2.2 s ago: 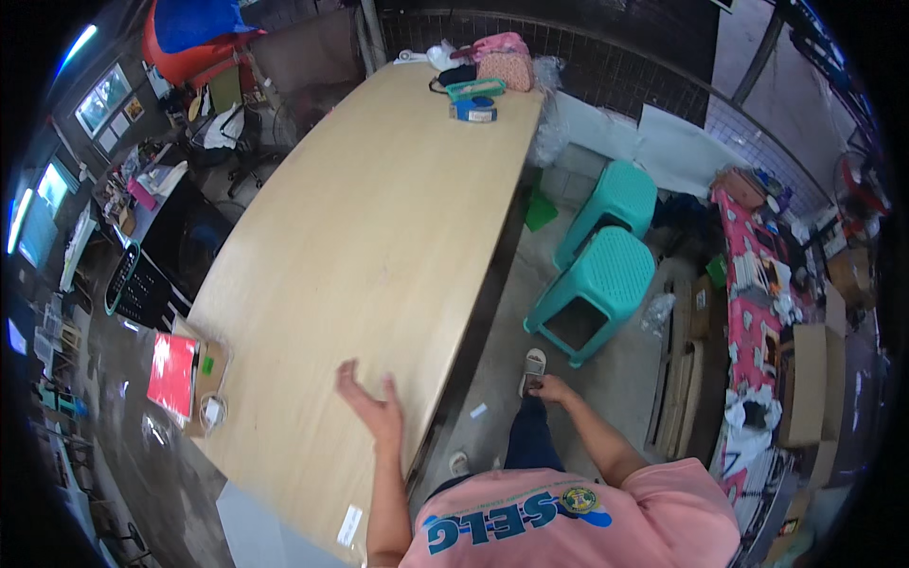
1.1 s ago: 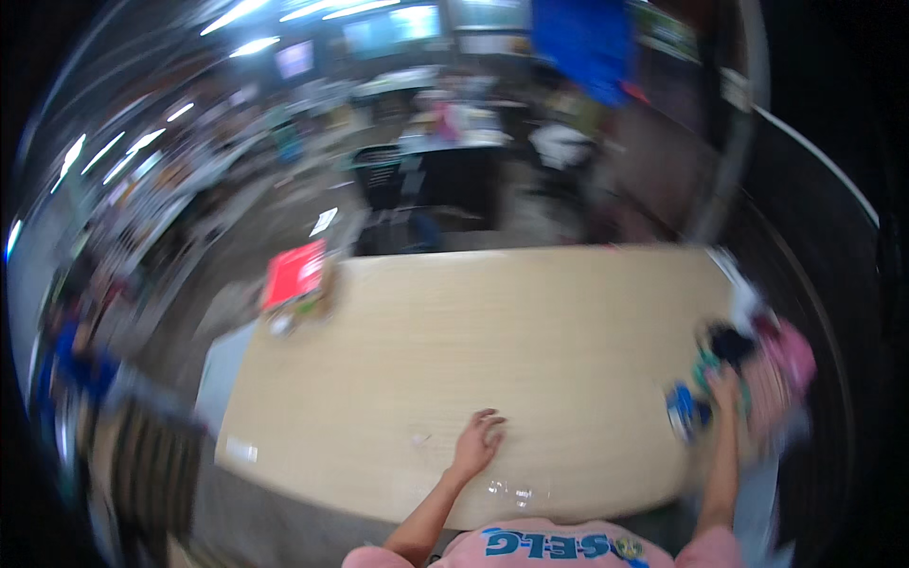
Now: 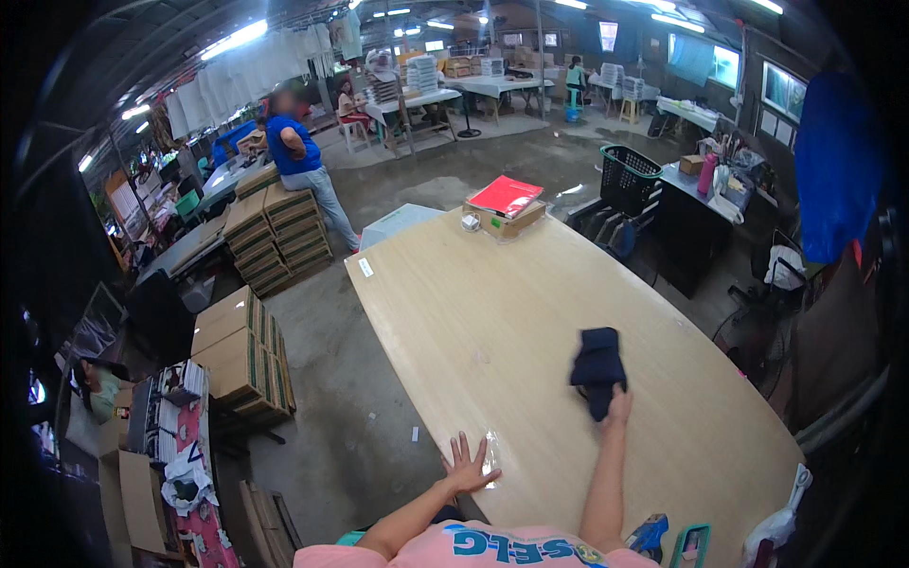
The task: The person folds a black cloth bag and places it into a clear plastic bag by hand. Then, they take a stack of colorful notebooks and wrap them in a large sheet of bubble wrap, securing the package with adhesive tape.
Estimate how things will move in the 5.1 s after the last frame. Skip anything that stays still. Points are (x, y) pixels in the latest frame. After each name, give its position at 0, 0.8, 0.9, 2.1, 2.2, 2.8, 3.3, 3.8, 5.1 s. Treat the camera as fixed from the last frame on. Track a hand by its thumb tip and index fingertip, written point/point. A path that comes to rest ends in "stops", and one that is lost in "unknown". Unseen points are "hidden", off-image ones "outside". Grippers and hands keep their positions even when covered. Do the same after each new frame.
dark navy cloth apron with strings: (599, 368) (485, 347) (478, 342) (445, 249) stops
glossy red folder: (504, 196) (504, 196) (504, 196) (504, 196) (504, 196) (518, 204) (544, 224) (491, 196) (550, 220)
left hand: (501, 475)/(484, 440) (343, 427)/(335, 408) (340, 428)/(332, 410) (340, 273)/(344, 261) (358, 254)/(363, 239) (491, 196)/(493, 194) (440, 204)/(436, 194) (270, 278)/(266, 289) (270, 380)/(272, 392)
right hand: (619, 385)/(619, 378) (527, 367)/(526, 365) (522, 362)/(521, 360) (521, 278)/(534, 274) (511, 260)/(523, 256) (529, 210)/(545, 208) (544, 221)/(549, 218) (414, 226)/(417, 224) (510, 207)/(517, 210)

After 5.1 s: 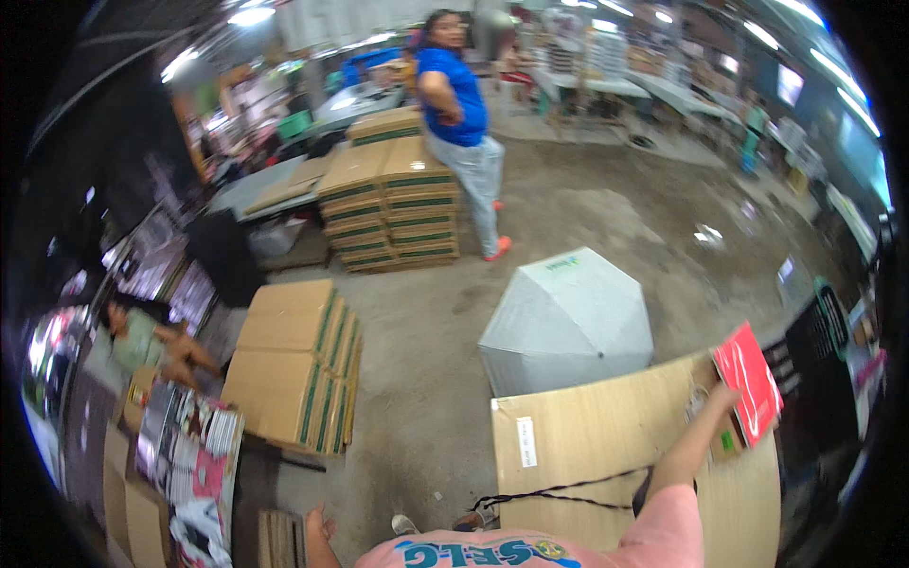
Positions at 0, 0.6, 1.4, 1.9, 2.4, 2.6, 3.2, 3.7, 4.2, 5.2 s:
dark navy cloth apron with strings: (643, 493) (643, 493) (643, 493) (643, 493) (643, 493) (643, 493) (643, 493) (666, 511) (684, 499) (574, 508)
glossy red folder: (748, 381) (739, 398) (737, 347) (740, 370) (742, 406) stops
left hand: (322, 500)/(322, 506) (321, 490)/(319, 497) (327, 512)/(326, 515) (336, 497)/(339, 499) (392, 506)/(391, 510) (408, 511)/(407, 518) (484, 518)/(478, 493) (565, 483)/(561, 475) (612, 443)/(632, 385) (514, 456)/(517, 447)
right hand: (739, 382)/(740, 386) (735, 392)/(721, 403) (717, 357)/(708, 350) unknown

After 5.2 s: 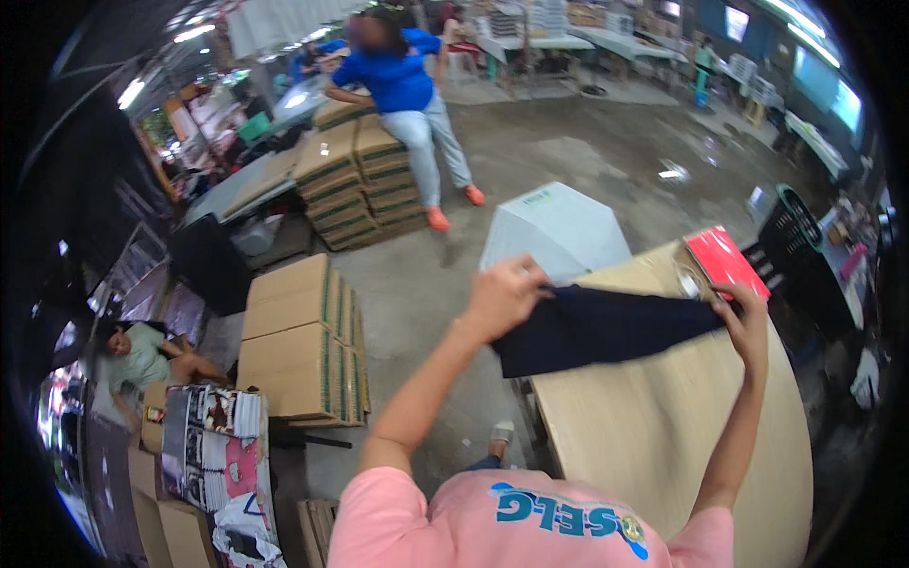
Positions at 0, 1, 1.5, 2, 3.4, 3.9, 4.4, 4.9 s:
dark navy cloth apron with strings: (604, 325) (639, 320) (635, 437) (625, 439) (625, 328) (650, 357) (624, 268) (682, 334)
left hand: (541, 292)/(542, 281) (619, 431)/(651, 403) (605, 490)/(619, 479) (566, 406)/(562, 398) (584, 274)/(563, 257) (642, 356)/(643, 325) (564, 178)/(567, 179) (668, 413)/(713, 405)

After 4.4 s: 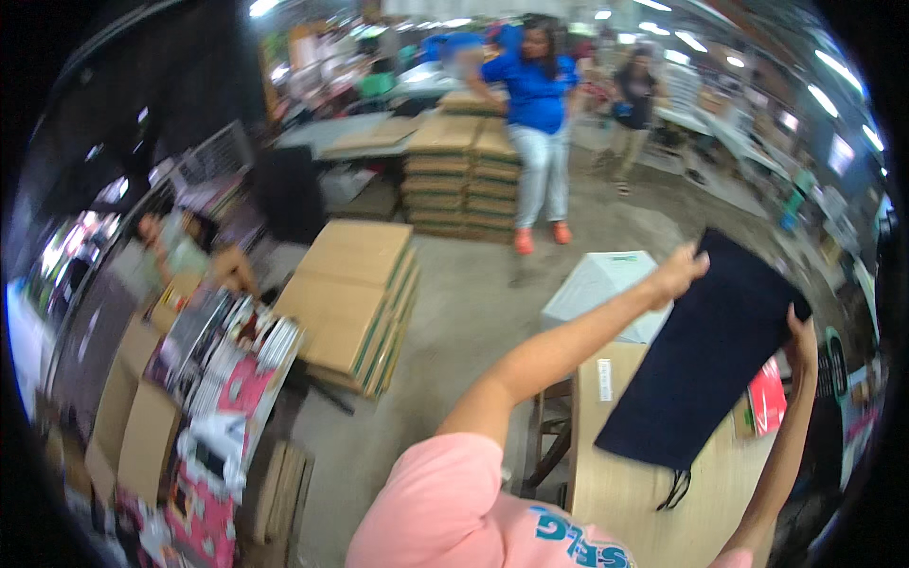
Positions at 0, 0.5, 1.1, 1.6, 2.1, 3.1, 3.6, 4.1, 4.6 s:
dark navy cloth apron with strings: (706, 351) (723, 428) (646, 535) (639, 521) (641, 523) (657, 535) (640, 532) (650, 531) (639, 531)
left hand: (704, 259)/(702, 260) (700, 481)/(738, 484) (600, 547)/(597, 547) (608, 517)/(606, 500) (623, 523)/(643, 498) (620, 522)/(638, 496) (606, 504)/(621, 482) (649, 518)/(641, 546) (622, 532)/(631, 529)
right hand: (790, 303)/(793, 288) (771, 473)/(775, 453) (686, 556)/(681, 555) (676, 527)/(683, 527) (660, 515)/(685, 504) (729, 520)/(772, 496) outside/(642, 556) (637, 552)/(641, 543) (633, 562)/(647, 547)

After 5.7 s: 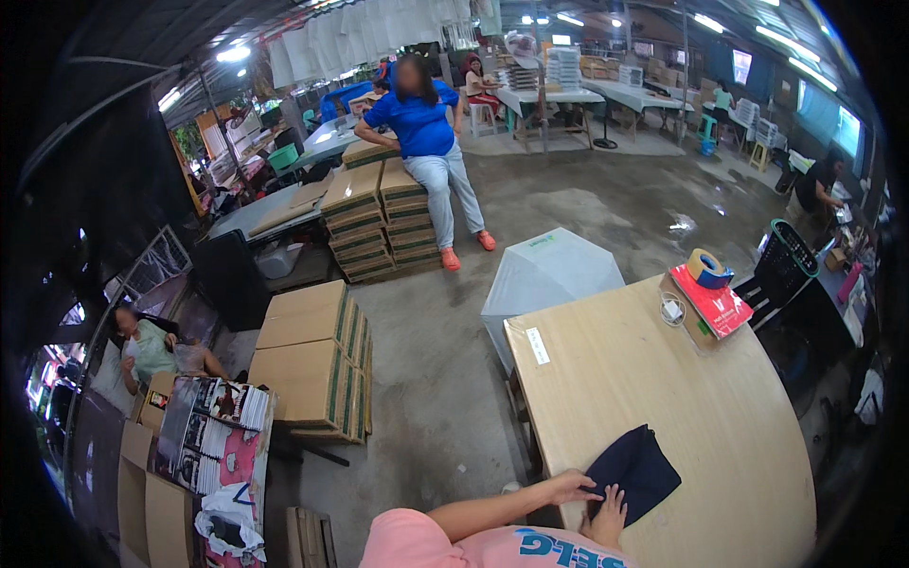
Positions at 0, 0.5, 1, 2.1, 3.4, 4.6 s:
dark navy cloth apron with strings: (633, 476) (637, 471) (639, 475) (641, 470) (650, 443) (642, 461)
left hand: (595, 482)/(598, 482) (611, 472)/(631, 433) (627, 453)/(622, 439) (626, 445)/(616, 439) (626, 466)/(635, 456) (635, 448)/(627, 434)
right hand: (579, 520)/(612, 490) (635, 481)/(646, 476) (666, 469)/(658, 468) (678, 477)/(680, 480) (654, 469)/(651, 464) (655, 459)/(666, 463)

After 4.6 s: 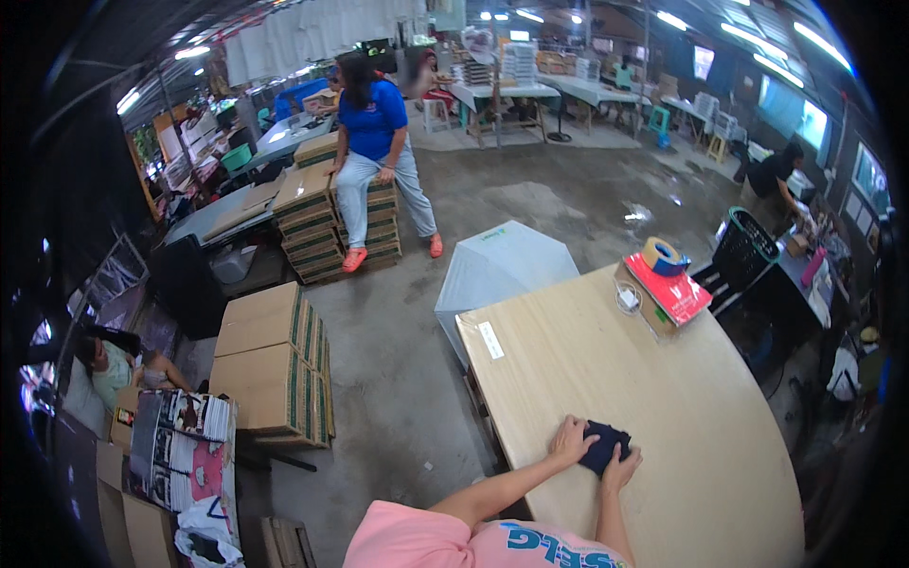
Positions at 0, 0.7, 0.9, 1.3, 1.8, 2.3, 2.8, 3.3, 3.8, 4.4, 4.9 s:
dark navy cloth apron with strings: (604, 449) (596, 456) (592, 455) (598, 452) (597, 439) (585, 454) (565, 486) (544, 515) (527, 527) (527, 544) outside
left hand: (595, 437)/(585, 424) (581, 453)/(575, 436) (569, 480)/(586, 453) (584, 459)/(582, 442) (592, 420)/(582, 408) (589, 435)/(576, 431) (578, 464)/(572, 453) (568, 483)/(547, 478) (544, 517)/(540, 485) (558, 512)/(539, 513) outside
right hand: (617, 446)/(629, 449) (608, 463)/(616, 462) (605, 462)/(614, 459) (598, 468)/(615, 458) (620, 423)/(621, 429) (608, 447)/(607, 453) (558, 496)/(567, 480) (534, 513)/(546, 491) (516, 538)/(523, 527) (515, 554)/(533, 531) outside

